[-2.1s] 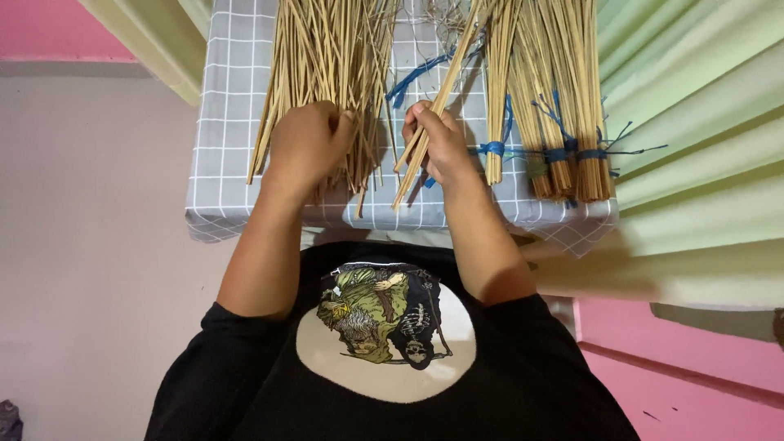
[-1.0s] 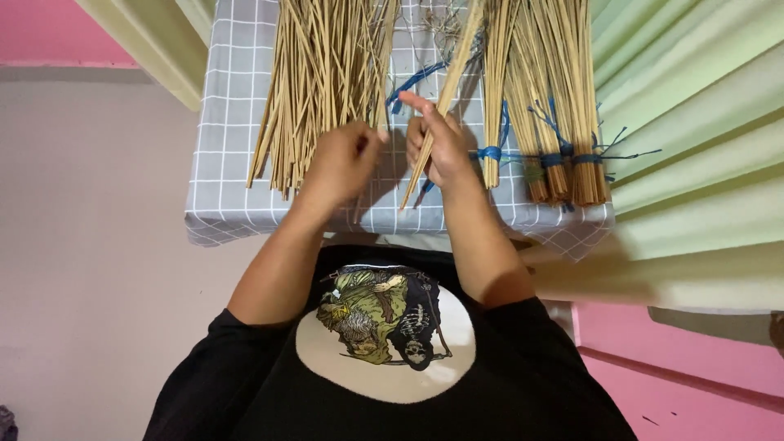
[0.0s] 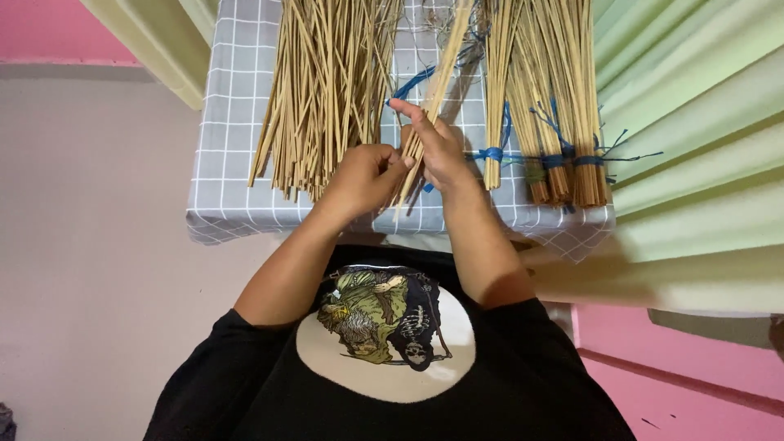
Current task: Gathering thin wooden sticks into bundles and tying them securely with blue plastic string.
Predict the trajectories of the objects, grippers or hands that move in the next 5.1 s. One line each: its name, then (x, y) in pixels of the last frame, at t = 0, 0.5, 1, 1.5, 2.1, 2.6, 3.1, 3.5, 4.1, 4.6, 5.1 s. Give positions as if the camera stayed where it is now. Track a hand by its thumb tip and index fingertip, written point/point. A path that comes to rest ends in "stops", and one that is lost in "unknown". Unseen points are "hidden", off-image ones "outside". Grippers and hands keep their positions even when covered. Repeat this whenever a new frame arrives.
small bunch of thin wooden sticks: (437, 96) (445, 95) (441, 97) (444, 95) (447, 94) (439, 95) (422, 91) (440, 91) (440, 91) (418, 85) (400, 69)
left hand: (407, 165)/(401, 179) (369, 138)/(368, 149) (394, 152)/(389, 158) (396, 164)/(395, 168) (334, 110)/(330, 122) (395, 150)/(392, 156) (407, 162)/(404, 169) (352, 125)/(350, 130) (334, 113)/(325, 119) (304, 131)/(297, 137) (266, 129)/(269, 143)
right hand: (419, 106)/(395, 103) (422, 109)/(403, 100) (419, 109)/(397, 106) (420, 106)/(399, 97) (424, 107)/(400, 101) (432, 103)/(397, 112) (417, 110)/(391, 113) (436, 101)/(407, 109) (435, 101)/(406, 111) (409, 112)/(391, 113) (388, 98)/(386, 80)

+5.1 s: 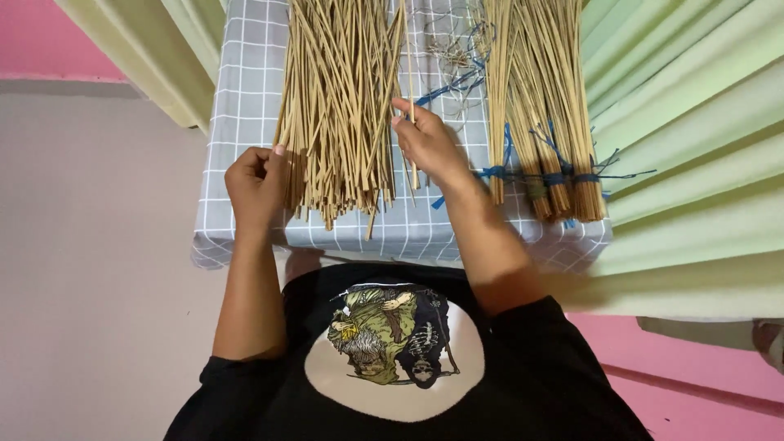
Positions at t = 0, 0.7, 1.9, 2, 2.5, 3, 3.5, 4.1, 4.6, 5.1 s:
thick bundle of pale wooden sticks: (497, 98) (497, 98) (536, 84) (536, 80) (568, 72) (673, 68) (487, 82) (482, 91) (490, 94) (466, 85)
blue plastic string: (495, 172) (495, 172) (533, 164) (541, 163) (613, 164) (663, 154) (457, 170) (429, 204) (420, 200) (413, 211)
left hand: (277, 149)/(280, 162) (285, 153)/(286, 168) (291, 154)/(291, 167) (290, 154)/(291, 167) (289, 156)/(291, 173) (289, 157)/(290, 171) (308, 166)/(306, 170) (422, 208)/(426, 198) (417, 212)/(419, 201) (412, 218)/(411, 203)
right hand: (400, 119)/(396, 102) (446, 146)/(457, 122) (518, 158)/(543, 134) (529, 153)/(548, 130) (611, 146)/(612, 128) (638, 141)/(657, 111) (467, 157)/(462, 139) (428, 196)/(428, 168) (420, 205)/(421, 172) (415, 209)/(417, 179)

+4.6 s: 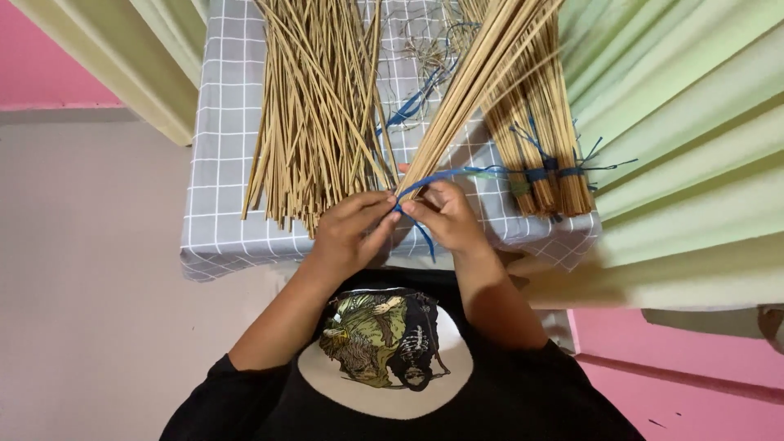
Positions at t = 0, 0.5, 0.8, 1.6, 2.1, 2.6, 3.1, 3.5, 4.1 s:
thick bundle of pale wooden sticks: (463, 93) (438, 87) (445, 89) (445, 97) (518, 107) (606, 123) (588, 97) (528, 91) (535, 100)
blue plastic string: (401, 203) (394, 214) (390, 214) (403, 235) (420, 229) (385, 197) (269, 207) (246, 252) (410, 224)
left hand: (397, 215)/(399, 204) (393, 221)/(391, 207) (393, 219)/(385, 208) (380, 220)/(379, 222) (403, 235)/(406, 208) (344, 195)/(345, 192) (85, 219)/(62, 234) (14, 363)/(31, 345) (391, 244)/(412, 210)
right hand: (403, 208)/(402, 175) (396, 212)/(396, 182) (396, 207)/(395, 183) (408, 215)/(401, 190) (446, 202)/(442, 175) (520, 176)/(518, 162) (492, 193)/(506, 152) (481, 130)/(477, 118) (439, 191)/(445, 165)

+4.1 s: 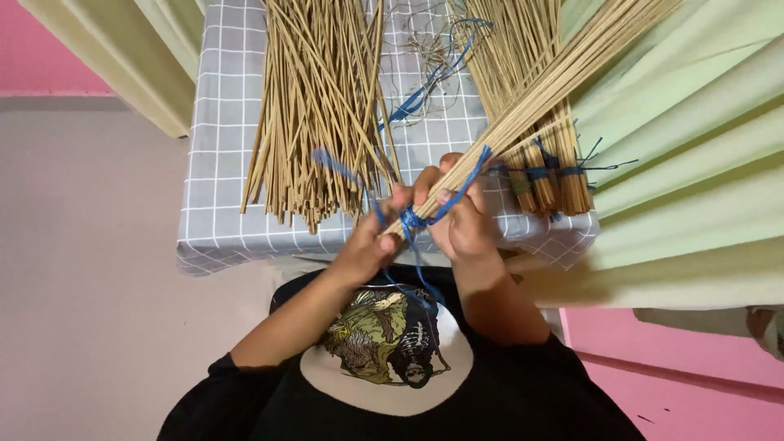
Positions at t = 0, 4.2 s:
thick bundle of pale wooden sticks: (539, 100) (506, 113)
blue plastic string: (410, 222) (448, 95)
right hand: (440, 189)/(447, 163) (485, 152)/(476, 138)

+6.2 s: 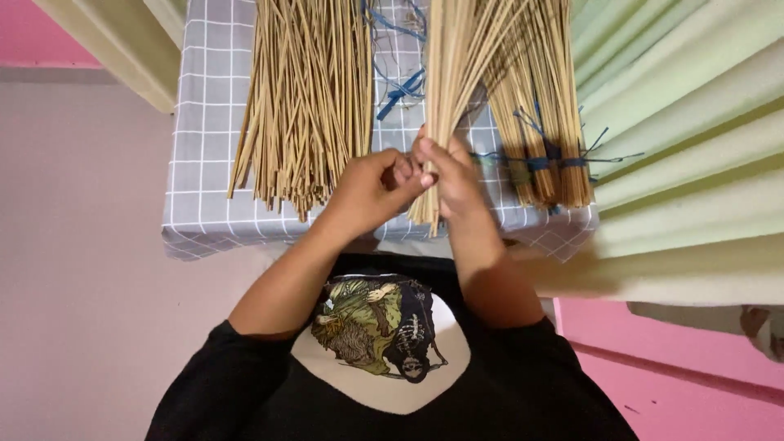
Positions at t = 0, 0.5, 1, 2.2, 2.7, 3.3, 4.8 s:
thick bundle of pale wooden sticks: (448, 91) (415, 89) (420, 91) (421, 86) (431, 80) (430, 86) (434, 91)
left hand: (428, 190)/(414, 182) (398, 185)/(393, 186) (379, 179)/(381, 177) (386, 184)/(385, 184) (288, 129)/(287, 131) (288, 126)/(285, 131) (300, 140)/(295, 145)
right hand: (420, 137)/(419, 136) (397, 145)/(403, 150) (399, 145)/(407, 141) (396, 155)/(397, 144) (401, 146)/(404, 135) stops

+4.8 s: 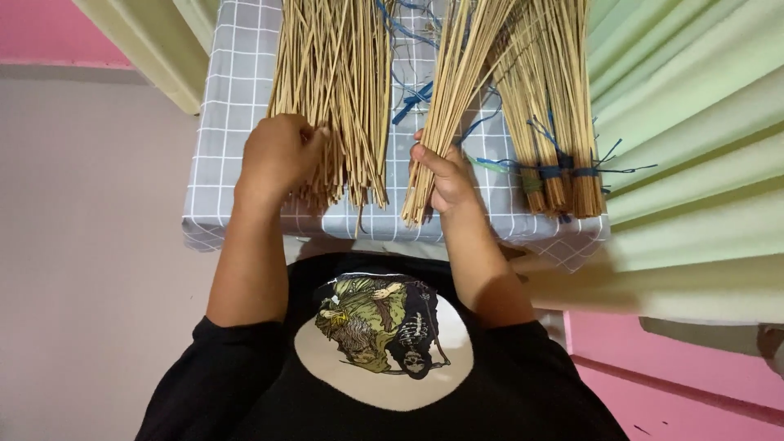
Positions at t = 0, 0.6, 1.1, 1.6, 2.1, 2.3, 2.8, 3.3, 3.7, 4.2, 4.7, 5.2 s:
left hand: (319, 138)/(314, 143) (397, 180)/(393, 195) (324, 142)/(317, 162) (408, 181)/(397, 191) (379, 171)/(381, 188) (338, 149)/(334, 160) (386, 171)/(380, 178) (377, 171)/(379, 180) (316, 135)/(313, 141) (417, 189)/(406, 197) (409, 186)/(400, 203) (311, 132)/(312, 152)
right hand: (418, 145)/(420, 136) (408, 152)/(412, 140) (414, 145)/(414, 137) (405, 152)/(407, 141) (408, 149)/(412, 141) (415, 145)/(416, 138) (406, 154)/(408, 144) (406, 153)/(409, 145) (415, 140)/(414, 145) (417, 143)/(416, 157) (414, 147)/(414, 143) (416, 144)/(418, 140)

